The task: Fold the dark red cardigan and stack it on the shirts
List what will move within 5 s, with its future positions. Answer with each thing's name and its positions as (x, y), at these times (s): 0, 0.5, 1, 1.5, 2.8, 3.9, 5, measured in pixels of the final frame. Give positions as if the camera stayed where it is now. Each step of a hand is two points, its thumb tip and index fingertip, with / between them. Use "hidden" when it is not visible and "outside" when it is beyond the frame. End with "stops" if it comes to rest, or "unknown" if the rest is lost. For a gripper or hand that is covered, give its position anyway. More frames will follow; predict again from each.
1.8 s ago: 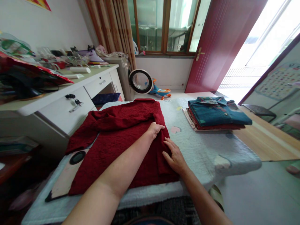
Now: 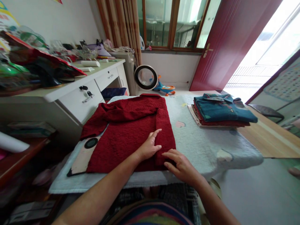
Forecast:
dark red cardigan: (131, 131) (133, 131) (131, 131) (133, 130) (137, 130) (135, 125) (134, 126)
left hand: (160, 146)/(162, 130) (155, 149)/(158, 138) (164, 151)/(165, 147) (165, 144)/(165, 136) (127, 120)/(128, 114) (156, 112)/(157, 110) (159, 114)/(157, 108)
right hand: (166, 161)/(161, 158) (172, 165)/(168, 160) (172, 163)/(174, 169) (163, 127)/(162, 121) (155, 117)/(158, 110) (164, 106)/(162, 103) (163, 99)/(163, 98)

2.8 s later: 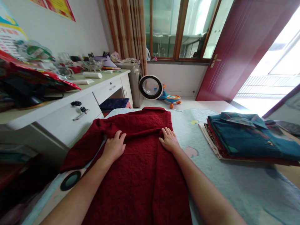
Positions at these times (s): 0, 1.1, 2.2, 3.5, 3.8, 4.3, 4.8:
dark red cardigan: (135, 157) (133, 149) (134, 148) (132, 149) (131, 149) (129, 150) (137, 156)
left hand: (124, 143)/(126, 135) (161, 132)/(161, 128) (163, 135)/(162, 126) (156, 137)/(159, 135) (158, 136)/(159, 134) (156, 131)/(158, 130) (150, 130)/(153, 131)
right hand: (159, 138)/(162, 129) (170, 124)/(168, 120) (169, 113)/(168, 112) (162, 121)/(162, 116) (163, 137)/(161, 133) (160, 141)/(161, 132) (160, 141)/(159, 136)

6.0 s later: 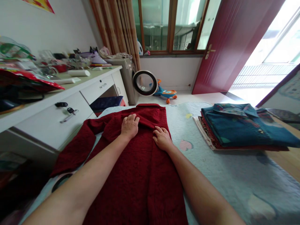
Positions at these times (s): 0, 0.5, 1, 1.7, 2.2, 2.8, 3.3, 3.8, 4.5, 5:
dark red cardigan: (133, 150) (128, 153) (128, 153) (127, 152) (130, 153) (132, 150) (133, 148) (134, 148) (135, 146) (128, 153)
left hand: (137, 123)/(139, 120) (113, 134)/(108, 128) (110, 125)/(112, 121) (87, 103)/(90, 97) (149, 136)/(153, 130) (148, 127)/(149, 129) (160, 121)/(158, 116) (166, 119)/(165, 115) (160, 111)/(162, 109) (100, 124)/(98, 120)
right hand: (153, 137)/(152, 133) (153, 137)/(153, 133) (153, 137)/(152, 133) (153, 137)/(152, 133) (153, 137)/(152, 133) (154, 137)/(152, 131) (155, 136)/(152, 131) (161, 134)/(160, 128) stops

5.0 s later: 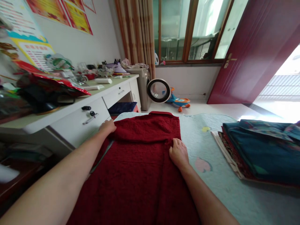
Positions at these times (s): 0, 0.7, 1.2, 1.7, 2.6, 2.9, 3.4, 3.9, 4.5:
dark red cardigan: (137, 162) (132, 168) (130, 172) (126, 179) (129, 175) (127, 176) (131, 170) (137, 162) (137, 158)
left hand: (114, 128)/(113, 124) (117, 125)/(118, 122) (135, 175)/(140, 169) outside (152, 205)/(154, 183) (150, 205)/(150, 180) (149, 152)/(151, 143) (154, 142)/(156, 140) (156, 141)/(157, 144)

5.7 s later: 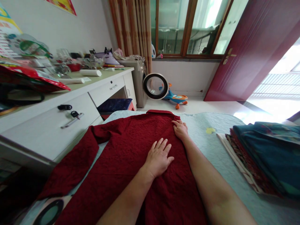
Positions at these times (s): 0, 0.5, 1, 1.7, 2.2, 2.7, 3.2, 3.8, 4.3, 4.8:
left hand: (173, 156)/(174, 145) (175, 162)/(173, 147) (161, 146)/(162, 136) (164, 148)/(162, 137) (169, 138)/(169, 141) (172, 142)/(169, 134) (170, 139)/(163, 132) (171, 140)/(173, 135) (177, 132)/(177, 125) (170, 148)/(171, 139)
right hand: (174, 126)/(172, 121) (175, 122)/(173, 119) (170, 128)/(171, 123) (174, 139)/(172, 133) (176, 148)/(173, 140) (175, 149)/(174, 139) (174, 149)/(173, 140) (174, 150)/(174, 140) (173, 150)/(174, 140) (177, 150)/(174, 141)

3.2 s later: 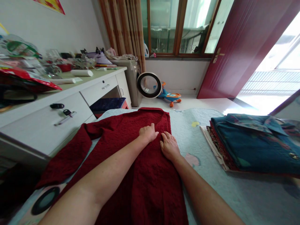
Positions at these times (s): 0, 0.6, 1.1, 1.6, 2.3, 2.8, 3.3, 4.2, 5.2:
left hand: (158, 133)/(153, 127) (159, 133)/(161, 130) (166, 126)/(166, 120) (158, 140)/(160, 133) (162, 148)/(158, 135) (160, 145)/(158, 135) (160, 175)/(158, 157) (156, 224)/(156, 194) (139, 207)/(138, 183)
right hand: (161, 141)/(161, 134) (161, 141)/(162, 134) (161, 142)/(162, 134) (164, 141)/(162, 135) (157, 123)/(160, 118) (163, 128)/(163, 123) (164, 200)/(161, 177) (161, 221)/(158, 196) (146, 174)/(148, 160)

